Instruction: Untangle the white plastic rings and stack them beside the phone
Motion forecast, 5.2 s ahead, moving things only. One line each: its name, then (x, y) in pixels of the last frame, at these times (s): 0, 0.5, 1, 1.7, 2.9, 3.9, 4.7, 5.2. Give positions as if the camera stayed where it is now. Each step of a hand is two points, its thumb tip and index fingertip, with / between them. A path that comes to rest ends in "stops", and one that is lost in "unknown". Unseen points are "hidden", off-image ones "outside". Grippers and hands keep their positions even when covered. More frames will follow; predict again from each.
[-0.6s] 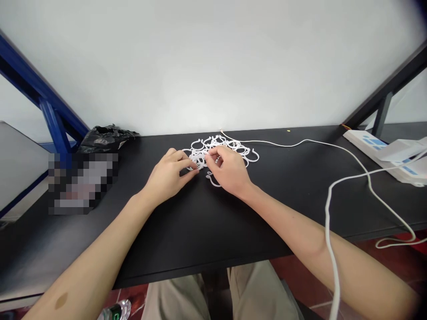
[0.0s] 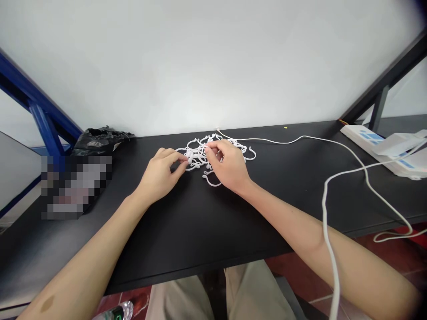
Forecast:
white plastic ring: hidden hidden hidden (186, 166) (186, 161) (142, 160) stops
left hand: (186, 162)/(188, 163) (182, 149)/(185, 149) (193, 159)/(190, 164) (186, 158)/(191, 159) (195, 167)/(194, 156) (189, 171)/(197, 154) (198, 174)/(193, 157) (200, 176)/(195, 158)
right hand: (207, 149)/(205, 152) (196, 163)/(192, 164) (192, 170)/(192, 171) (196, 163)/(190, 154) (198, 160)/(194, 156) (195, 163)/(191, 158) (201, 161)/(192, 155) (201, 160)/(195, 160)

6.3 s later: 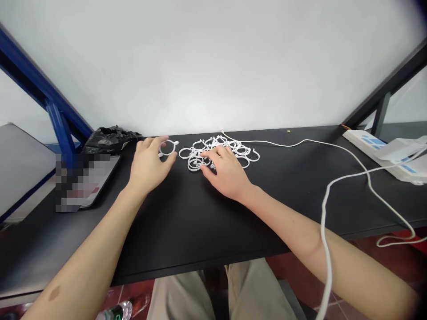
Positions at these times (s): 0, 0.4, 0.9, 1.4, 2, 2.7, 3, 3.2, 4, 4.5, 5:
white plastic ring: (167, 148) (159, 157) (154, 156) (148, 155) stops
white plastic ring: hidden hidden hidden (200, 158) (200, 162) (202, 164) (202, 164) (201, 162) (146, 156) stops
white plastic ring: hidden hidden hidden hidden hidden hidden hidden hidden hidden (193, 166) (203, 163)
left hand: (175, 152)/(170, 138) (164, 159)/(161, 151) (179, 154)/(179, 152) (199, 160)/(196, 162) (198, 168)/(198, 170) (200, 169)/(201, 171) (199, 168)/(201, 170) (199, 167)/(199, 169) (185, 160)/(185, 160) (193, 170)/(188, 172) (193, 167)/(194, 169)
right hand: (204, 164)/(199, 157) (207, 167)/(204, 165) (207, 168)/(204, 167) (205, 161)/(205, 155) (206, 158)/(201, 154) (208, 158)/(201, 158) (209, 158)/(202, 159) (208, 158)/(201, 151) (205, 169)/(203, 171) (207, 167)/(208, 164) (205, 161)/(198, 156)

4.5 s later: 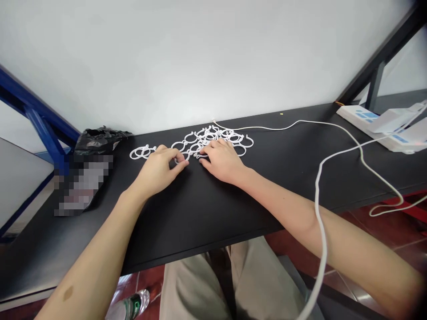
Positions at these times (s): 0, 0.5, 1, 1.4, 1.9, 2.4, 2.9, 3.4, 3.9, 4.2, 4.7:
white plastic ring: (183, 158) (191, 153) (191, 156) (191, 157) (191, 155) (141, 152) (133, 154) stops
left hand: (186, 162)/(182, 166) (185, 159)/(187, 161) (190, 163)/(191, 163) (190, 163)/(191, 163) (190, 163)/(190, 164) (149, 149)/(146, 151) (187, 161)/(186, 149) (191, 158)/(191, 158) (185, 159)/(193, 163) (184, 161)/(193, 164) (188, 161)/(193, 161)
right hand: (201, 158)/(202, 155) (197, 152)/(189, 149) (197, 152)/(190, 152) (197, 152)/(191, 153) (197, 151)/(190, 152) (198, 157)/(195, 157) (197, 152)/(187, 150) (200, 148)/(190, 141) (196, 149)/(187, 142) (197, 151)/(189, 150) (199, 149)/(190, 147)

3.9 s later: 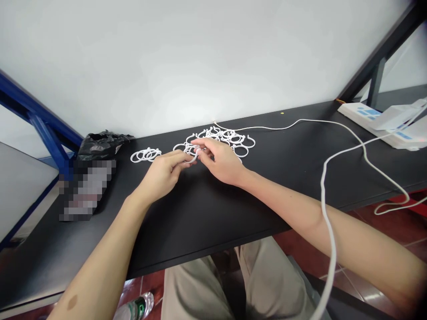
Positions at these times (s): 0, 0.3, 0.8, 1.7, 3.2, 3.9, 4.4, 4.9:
white plastic ring: (194, 156) (193, 158) (193, 157) (135, 157) stops
white plastic ring: hidden hidden hidden (194, 159) (193, 154) (189, 159) (188, 160) (153, 148)
left hand: (188, 161)/(196, 165) (187, 163)/(196, 166) (190, 163)/(196, 162) (190, 163)/(190, 163) (192, 157)/(193, 143) (197, 167)/(195, 153) (196, 167)/(194, 152) (161, 151)/(154, 141)
right hand: (199, 151)/(190, 144) (200, 153)/(192, 152) (201, 151)/(192, 149) (200, 161)/(197, 159) (194, 157)/(192, 156) (195, 155)/(192, 154) (198, 156)/(193, 158) (210, 147)/(205, 145)

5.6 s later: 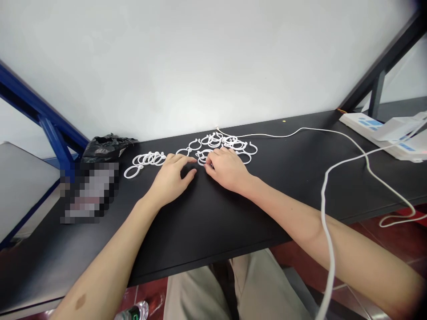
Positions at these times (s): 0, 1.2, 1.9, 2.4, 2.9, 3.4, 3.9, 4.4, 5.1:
white plastic ring: hidden (187, 160) (195, 160) (170, 150) (159, 159) hidden hidden hidden hidden
white plastic ring: hidden hidden hidden hidden hidden (189, 156) (186, 162) (185, 163) (190, 163)
left hand: (194, 169)/(197, 164) (182, 152)/(185, 147) (195, 161)/(198, 157) (177, 153)/(174, 154) (172, 154)/(169, 155) (197, 163)/(193, 152) (184, 152)/(193, 166) (180, 146)/(188, 164) (197, 163)/(195, 154)
right hand: (206, 163)/(209, 167) (200, 147)/(198, 159) (202, 157)/(198, 156) (203, 159)/(199, 153) (201, 165)/(199, 167) (194, 169)/(188, 169) (201, 160)/(186, 157) (196, 161)/(190, 158) (199, 158)/(195, 160)

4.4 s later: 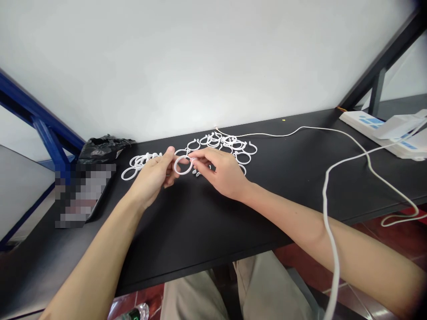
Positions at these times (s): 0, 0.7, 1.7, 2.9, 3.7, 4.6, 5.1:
white plastic ring: (183, 164) (188, 164) (147, 158) hidden hidden hidden hidden
white plastic ring: hidden hidden hidden (145, 174) (145, 174) (145, 174) (153, 164)
left hand: (178, 147)/(186, 165) (195, 164)/(193, 155) (155, 158)/(148, 148) (190, 165)/(194, 169) (182, 165)/(191, 165) (180, 158)/(183, 166) (154, 173)/(167, 164)
right hand: (194, 162)/(188, 159) (198, 159)/(193, 161) (198, 175)/(192, 173) (196, 172)/(198, 175) (200, 171)/(195, 173) (200, 165)/(193, 165) (204, 163)/(196, 167)

